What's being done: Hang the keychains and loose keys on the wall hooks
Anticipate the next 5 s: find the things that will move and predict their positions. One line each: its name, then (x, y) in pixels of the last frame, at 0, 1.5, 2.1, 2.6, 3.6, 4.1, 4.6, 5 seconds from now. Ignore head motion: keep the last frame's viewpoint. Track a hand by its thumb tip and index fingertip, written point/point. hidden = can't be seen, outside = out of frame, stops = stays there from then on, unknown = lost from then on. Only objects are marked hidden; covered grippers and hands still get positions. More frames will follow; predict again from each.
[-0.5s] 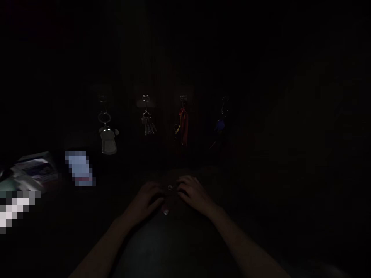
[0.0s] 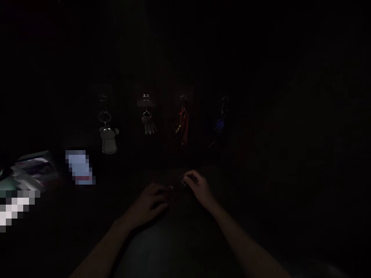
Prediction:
key with dark red tag: (179, 189) (224, 154) (223, 132) (221, 135) (217, 137) stops
left hand: (166, 205)/(169, 206) (155, 187)/(158, 182) (150, 183)/(152, 178) (150, 183)/(152, 178) (151, 184)/(152, 181) (151, 184)/(153, 182) (159, 191)/(163, 189) (171, 203)/(174, 190)
right hand: (185, 177)/(184, 179) (228, 138)/(227, 139) (234, 109)/(233, 110) (228, 114)/(228, 115) (204, 154)/(203, 154) (174, 198)/(169, 194) (172, 202)/(170, 202) (174, 191)/(172, 192)

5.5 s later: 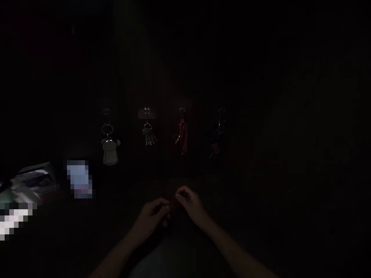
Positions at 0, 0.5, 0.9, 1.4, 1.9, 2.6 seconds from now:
red keychain with metal ring: (173, 205) (169, 203) (176, 186) (184, 137) stops
left hand: (171, 205)/(172, 210) (168, 202)/(168, 212) (164, 203)/(168, 197) (162, 203)/(167, 200) (162, 205)/(166, 200) (162, 208)/(166, 204)
right hand: (176, 194)/(176, 197) (172, 200)/(171, 200) (176, 176)/(177, 178) (183, 125)/(183, 125) (182, 118)/(185, 120) (181, 179)/(179, 176)

